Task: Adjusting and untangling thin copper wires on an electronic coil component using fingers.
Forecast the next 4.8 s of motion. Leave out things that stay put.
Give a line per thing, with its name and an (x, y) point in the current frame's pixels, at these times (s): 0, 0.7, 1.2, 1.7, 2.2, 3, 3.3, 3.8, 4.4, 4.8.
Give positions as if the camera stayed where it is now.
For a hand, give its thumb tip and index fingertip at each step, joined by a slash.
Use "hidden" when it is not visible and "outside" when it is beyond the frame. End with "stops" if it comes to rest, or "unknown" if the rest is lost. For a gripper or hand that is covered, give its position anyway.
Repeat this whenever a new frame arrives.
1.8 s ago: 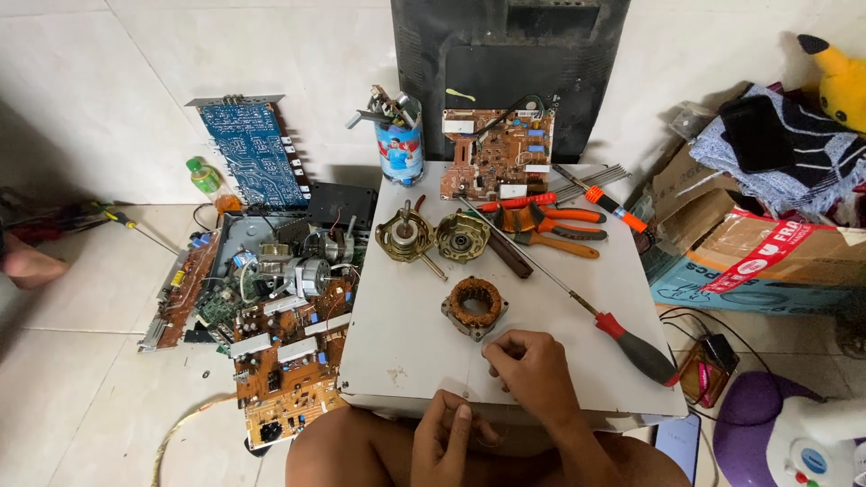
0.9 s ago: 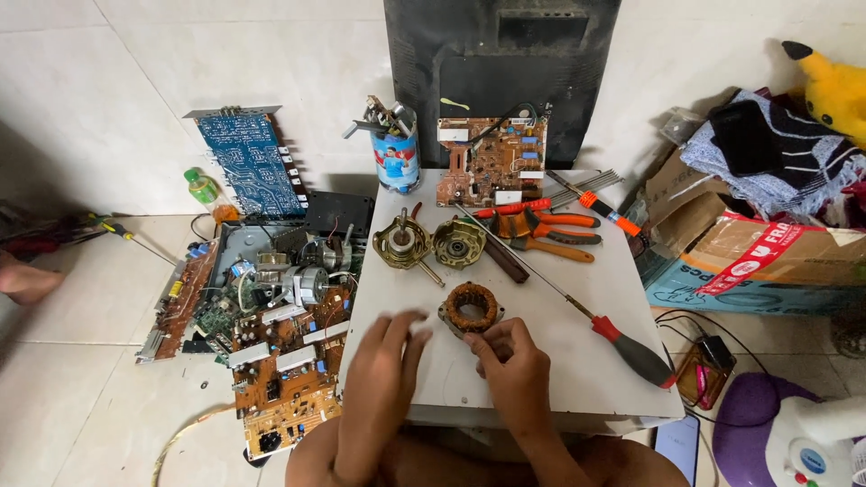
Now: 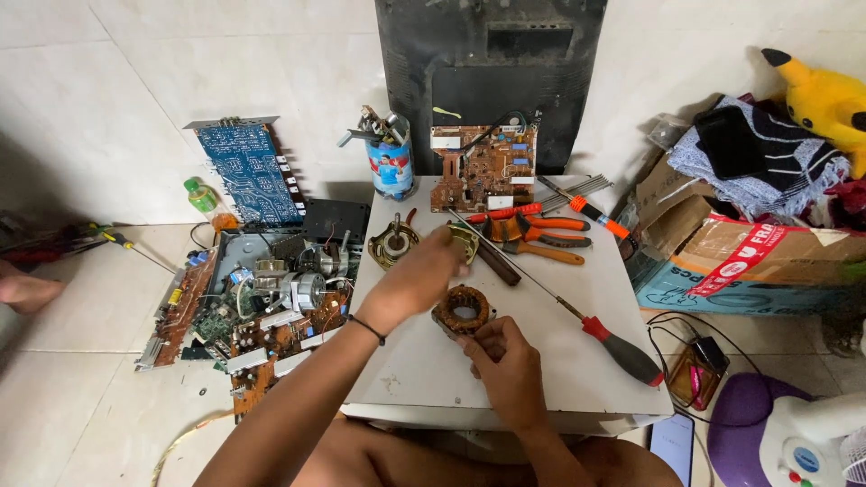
thin copper wire: (459, 337) (460, 338) (452, 349) (475, 357) (475, 367) (492, 412) (500, 390) (490, 392) (472, 353) (470, 375)
left hand: (450, 274)/(457, 274) (397, 199)/(413, 213) outside (471, 354)/(469, 367) (469, 364)/(473, 375) (464, 438)/(465, 444) (465, 438)/(465, 445) (465, 439)/(464, 447) (454, 441)/(453, 448) (442, 426)/(429, 403)
right hand: (463, 344)/(476, 343) (466, 342)/(469, 345) (460, 353)/(451, 350) (486, 461)/(481, 452) (556, 463)/(555, 432) (531, 351)/(518, 342) (535, 338)/(524, 326) (509, 351)/(508, 341) (478, 358)/(483, 356) (473, 387)/(481, 380)

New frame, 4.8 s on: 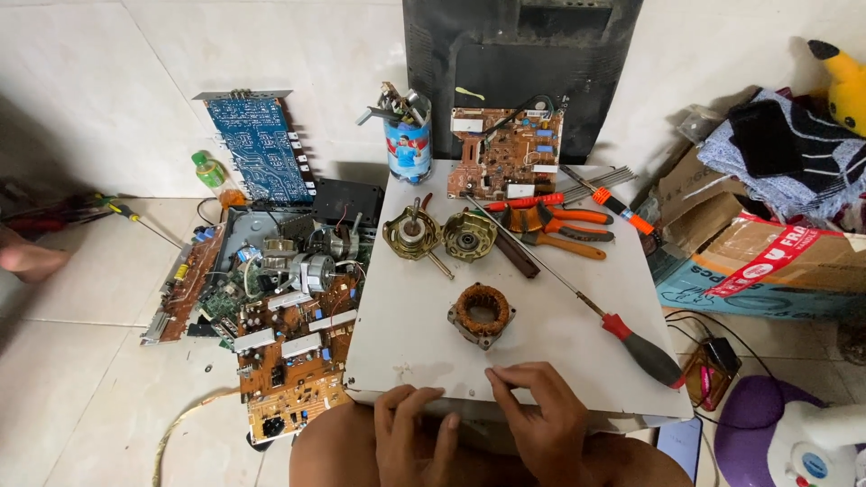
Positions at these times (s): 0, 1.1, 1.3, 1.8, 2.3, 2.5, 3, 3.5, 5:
thin copper wire: (487, 369) (500, 374) (501, 367) (490, 349) (482, 335) (476, 335) (475, 341) (479, 345) (487, 381)
left hand: (456, 420)/(443, 395) (452, 323)/(452, 309) (440, 313)/(442, 301) (452, 319)/(454, 303) (479, 308)/(462, 304) (472, 305)/(466, 295) (477, 310)/(467, 306) (481, 234)/(485, 218) (471, 357)/(460, 323)
right hand: (490, 381)/(499, 376) (505, 383)/(508, 392) (504, 375)/(510, 387) (493, 354)/(497, 370) (485, 345)/(487, 359) (481, 345)/(491, 353) (479, 349)/(494, 352) (479, 352)/(496, 346) (491, 395)/(488, 392)

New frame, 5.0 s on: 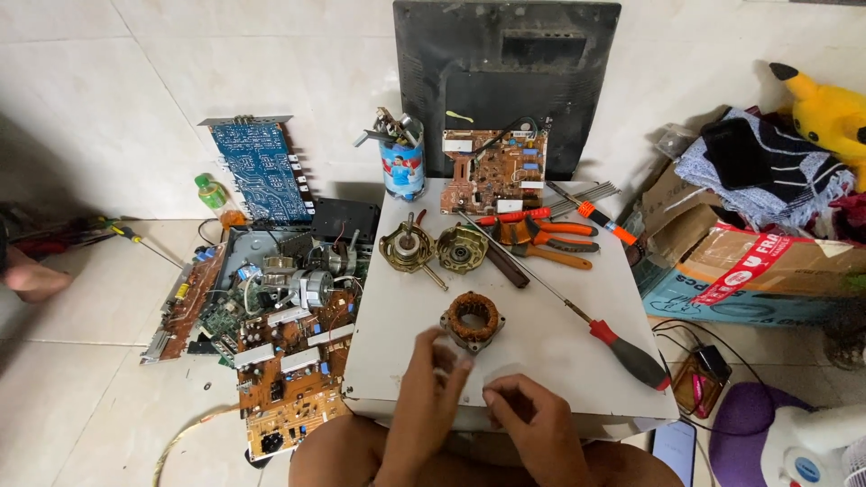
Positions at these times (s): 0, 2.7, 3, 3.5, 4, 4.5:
thin copper wire: (483, 388) hidden (504, 435) (479, 368) (466, 361) (467, 356)
left hand: (467, 364)/(456, 331) (458, 416)/(462, 420) (458, 421)/(460, 423) (449, 423)/(452, 420) (450, 425)/(452, 422) (442, 418)/(447, 413)
right hand: (487, 401)/(484, 399) (562, 475)/(558, 460) (535, 401)/(530, 388) (484, 368)/(497, 363) (473, 360)/(485, 359) (472, 359)/(482, 353)

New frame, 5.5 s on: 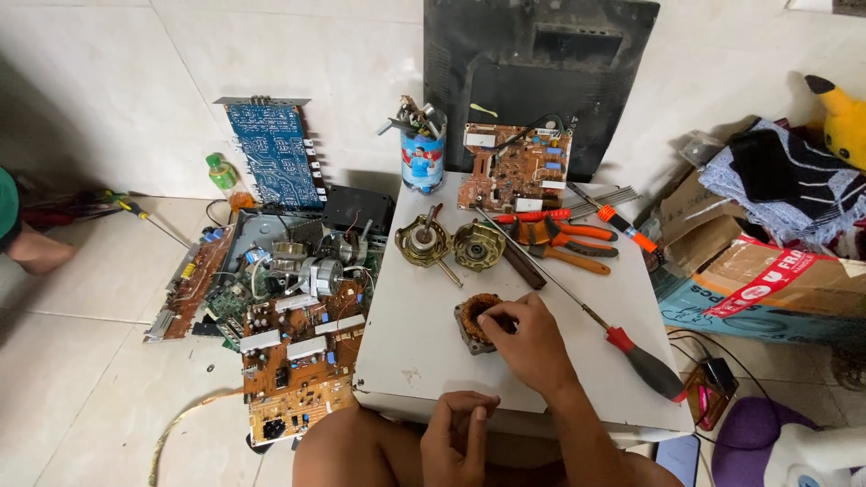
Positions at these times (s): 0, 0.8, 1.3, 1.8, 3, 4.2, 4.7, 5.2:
thin copper wire: (479, 325) (489, 290) (509, 323) (490, 363) (484, 364) (482, 361) (488, 347) (476, 343)
left hand: (482, 414)/(486, 411) (497, 411)/(494, 389) (489, 396)/(489, 372) (484, 354)/(500, 355) (475, 379)/(478, 380) (470, 374)/(472, 367) stops
right hand: (482, 322)/(487, 319) (493, 295)/(491, 292) (552, 316)/(546, 307) (549, 435)/(537, 435) (489, 370)/(499, 365) (488, 365)/(503, 357) (502, 342)/(504, 332) (480, 326)/(490, 330)

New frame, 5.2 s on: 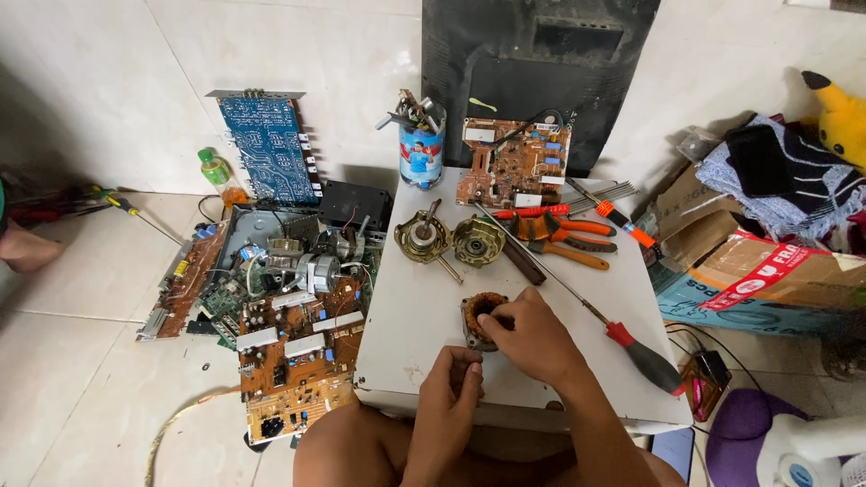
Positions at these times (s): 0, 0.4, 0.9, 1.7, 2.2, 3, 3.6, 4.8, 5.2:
copper-wound motor stator: (482, 318) (481, 322) (491, 317) (491, 317) (491, 317) (498, 273) (503, 285) stops
thin copper wire: (479, 338) (481, 332) (500, 317) (489, 356) (513, 339) (507, 300) (510, 306) (496, 319) (499, 352)
left hand: (477, 369)/(481, 365) (476, 368)/(481, 365) (486, 375)/(486, 348) (484, 352)/(495, 351) (486, 337)/(495, 342) (493, 311)/(500, 310) (515, 337)/(523, 336) (492, 353)/(495, 368) (508, 325)/(506, 333)
right hand: (483, 322)/(491, 325) (490, 303)/(493, 306) (557, 253)/(543, 251) (535, 376)/(525, 380) (541, 345)/(534, 344) (519, 300)/(530, 301) (512, 308)/(506, 311) (502, 324)/(497, 323) (504, 375)/(501, 373)

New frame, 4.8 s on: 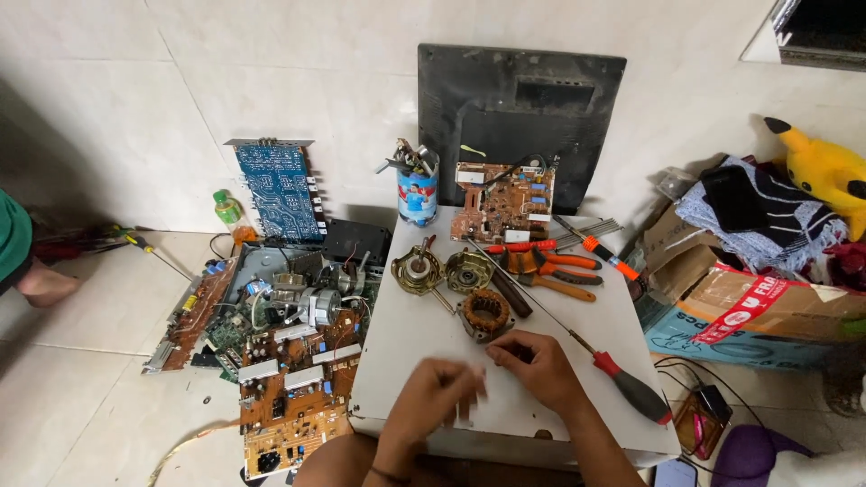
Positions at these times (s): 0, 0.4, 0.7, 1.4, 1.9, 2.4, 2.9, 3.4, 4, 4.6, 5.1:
thin copper wire: (486, 350) (488, 383) (501, 394) (514, 392) (502, 374) (510, 357) (513, 352) (518, 350) (528, 345) (506, 357) (495, 359)
left hand: (480, 382)/(482, 398) (496, 355)/(495, 364) (492, 356)/(495, 363) (494, 358)/(499, 361) (495, 356)/(501, 361) (495, 366)/(500, 372) stops
right hand: (491, 356)/(487, 355) (493, 405)/(490, 404) (520, 453)/(517, 450) (550, 464)/(546, 450) (509, 404)/(508, 385) (530, 352)/(542, 332) (544, 339)/(532, 330) (550, 340)/(535, 330) (566, 328)/(560, 318) (522, 352)/(515, 351) (503, 363)/(503, 362)

